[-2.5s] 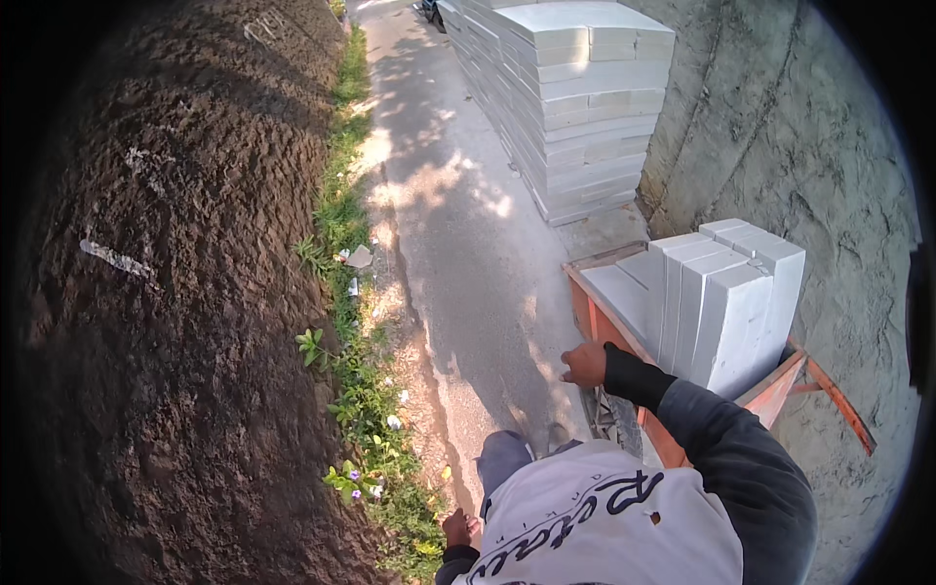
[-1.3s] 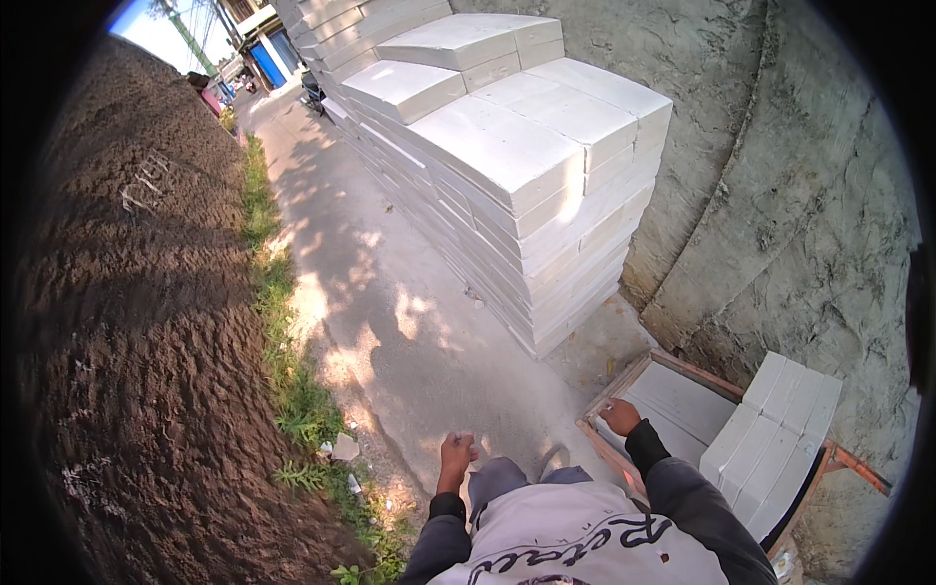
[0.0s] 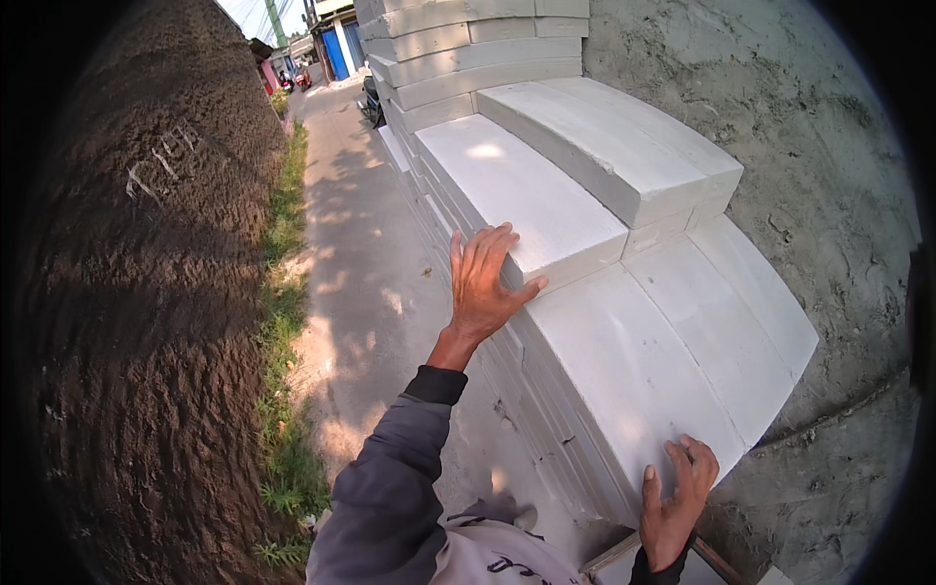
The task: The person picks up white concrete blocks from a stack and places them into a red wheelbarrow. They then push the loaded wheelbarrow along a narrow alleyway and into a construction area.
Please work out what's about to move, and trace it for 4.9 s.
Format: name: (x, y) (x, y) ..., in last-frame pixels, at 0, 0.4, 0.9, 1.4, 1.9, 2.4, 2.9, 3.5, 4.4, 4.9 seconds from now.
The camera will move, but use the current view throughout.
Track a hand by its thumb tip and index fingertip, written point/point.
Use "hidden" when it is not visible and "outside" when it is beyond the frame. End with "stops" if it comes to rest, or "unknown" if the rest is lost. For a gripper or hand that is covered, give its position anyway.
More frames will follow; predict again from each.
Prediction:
white concrete block: (519, 195) (519, 195) (517, 211) (516, 209) (502, 193) (501, 192) (500, 243) (531, 271) (537, 330) (507, 544)
left hand: (540, 283)/(519, 238) (531, 286)/(488, 237) (454, 183)/(451, 200) (467, 177)/(447, 196) (470, 180)/(452, 198) (471, 179)/(468, 192) (441, 208)/(454, 228) (430, 203)/(414, 163) (495, 236)/(488, 197) (382, 365)/(394, 333)
right hand: (656, 479)/(673, 451) (654, 476)/(676, 452) (679, 473)/(708, 454) (503, 320)/(569, 301) (544, 302)/(526, 255) (541, 293)/(534, 256) (547, 398)/(543, 352) (531, 381)/(566, 396) (548, 460)/(580, 445) outside

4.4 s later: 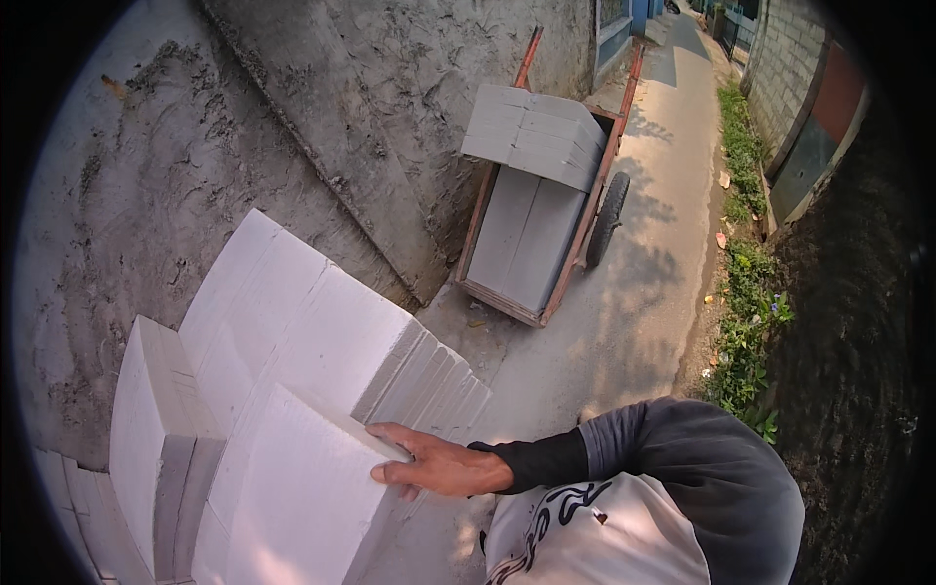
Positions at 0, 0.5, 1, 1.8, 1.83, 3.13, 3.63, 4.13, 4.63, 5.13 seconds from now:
white concrete block: (304, 505) (677, 292) (630, 340) (556, 261) (550, 261) (496, 232) (498, 224) (508, 232) stops
left hand: (255, 555)/(228, 566) outside (509, 466)/(510, 467) (506, 377)/(512, 390) (504, 377)/(511, 389) (483, 330)/(484, 335) (486, 311)/(489, 312) (497, 308)/(503, 307) (491, 307)/(499, 305) (489, 295)/(499, 295)
right hand: (376, 469)/(372, 435) (592, 340)/(564, 338) (690, 297)/(681, 310) (628, 220)/(628, 234) (620, 218)/(621, 232) (542, 207)/(547, 210) (534, 198)/(537, 198) (536, 196)/(539, 195) (537, 209)/(533, 194) (532, 197)/(532, 188)

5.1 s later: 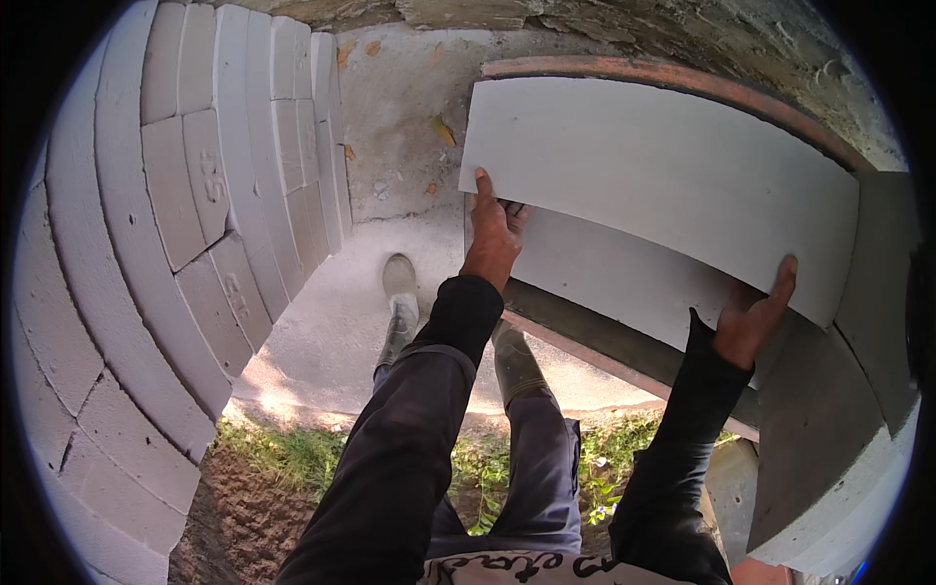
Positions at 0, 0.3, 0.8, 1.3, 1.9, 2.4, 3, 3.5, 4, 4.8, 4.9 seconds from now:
white concrete block: (665, 175) (659, 175) (669, 186) (652, 169) (674, 193) stops
left hand: (479, 169)/(501, 175) (502, 183)/(459, 193) (519, 134)/(482, 138) (500, 148)/(456, 140) (399, 333)/(399, 324) (272, 458)/(268, 438) unknown
right hand: (767, 272)/(786, 257) (751, 305)/(747, 297) (594, 370)/(603, 346) (597, 310)/(608, 286) (541, 386)/(551, 368) (384, 459)/(401, 396) outside/(221, 539) outside unknown

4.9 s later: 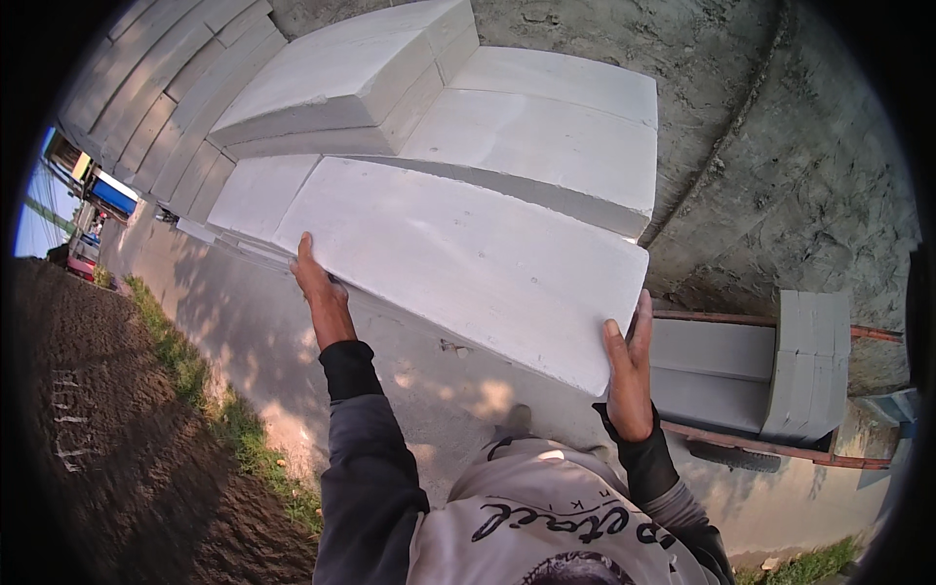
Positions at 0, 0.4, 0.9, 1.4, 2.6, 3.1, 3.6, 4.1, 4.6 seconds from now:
white concrete block: (468, 263) (466, 265) (468, 291) (465, 284) (643, 443) (682, 460) (685, 456) (689, 422) (708, 403)
left hand: (308, 233)/(311, 236) (304, 230)/(284, 242) (301, 235)/(308, 231) (306, 237)/(301, 247) (462, 473)/(450, 448) (580, 416)/(577, 418) (612, 401)/(621, 407) (640, 402)/(640, 409) (715, 388)/(698, 376)
right hand: (615, 324)/(637, 297) (633, 287)/(643, 260) (601, 372)/(619, 344) (585, 403)/(589, 369) (751, 468)/(735, 454) (764, 498)/(758, 489) (741, 456)/(758, 462) (726, 420)/(753, 411) (740, 409)/(759, 409)

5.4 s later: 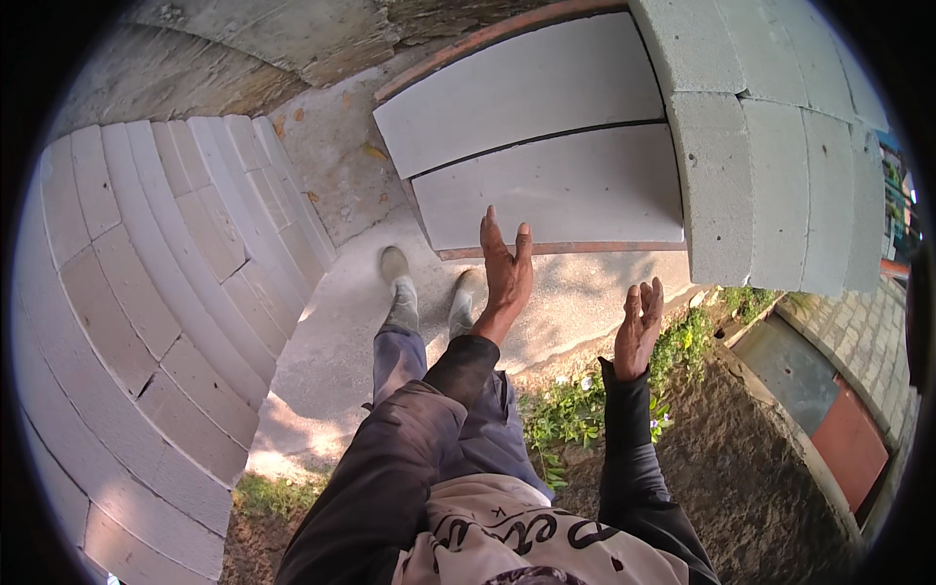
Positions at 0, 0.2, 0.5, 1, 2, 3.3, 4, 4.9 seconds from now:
red wheelbarrow: (622, 139) (622, 139) (622, 139) (622, 139) (622, 139) (622, 139) (732, 99) (713, 100)
left hand: (528, 227)/(488, 209) (491, 255)/(461, 239) (431, 279)/(409, 271) (376, 319)/(367, 312) (404, 281)/(417, 278) (845, 302)/(834, 280) (891, 257)/(881, 231) (894, 237)/(879, 236)
right hand: (632, 292)/(650, 277) (596, 222)/(623, 192) (587, 186)/(607, 149) (604, 190)/(616, 154) (542, 356)/(557, 318) (626, 374)/(619, 372) (661, 383)/(656, 381) (792, 230)/(784, 229)

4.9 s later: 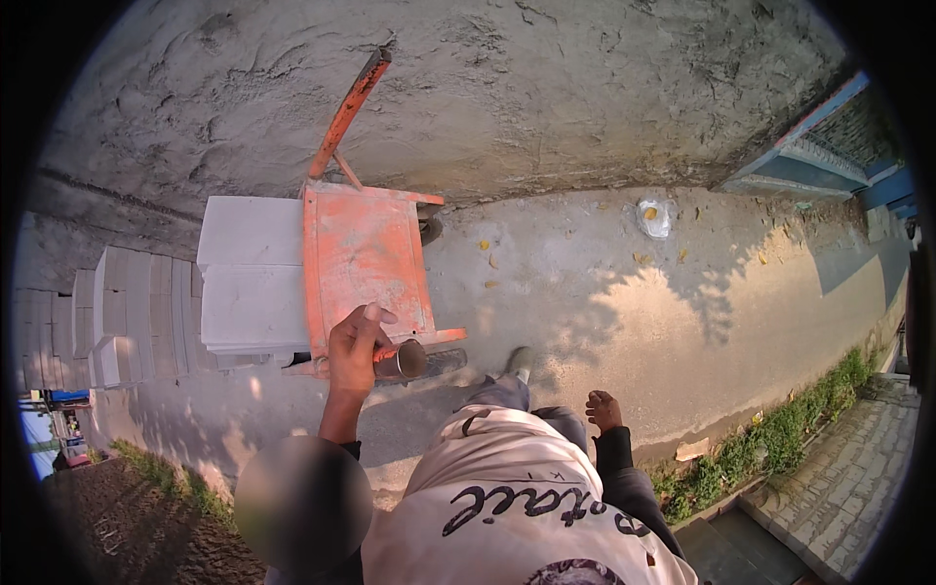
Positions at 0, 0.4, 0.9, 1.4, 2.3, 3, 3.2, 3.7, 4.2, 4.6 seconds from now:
red wheelbarrow: (348, 275) (348, 280) (343, 293) (355, 288) (358, 292) (350, 291) (350, 292) (347, 289) (350, 291) (357, 289)
left hand: (371, 306)/(389, 324) (352, 305)/(381, 309) (343, 308)/(343, 321) (346, 325)/(343, 327) (369, 341)/(363, 367) (371, 361)/(380, 387) (370, 358)/(380, 386) (368, 351)/(367, 377) (388, 367)/(386, 394) (431, 339)/(436, 363)
right hand: (592, 391)/(589, 392) (586, 248)/(585, 247) (507, 112)/(494, 108) (344, 71)/(340, 64) (364, 111)/(361, 102) (353, 110)/(346, 104) (351, 112)/(343, 104) (348, 114)/(342, 103) (359, 109)/(358, 104) (381, 105)/(379, 99)

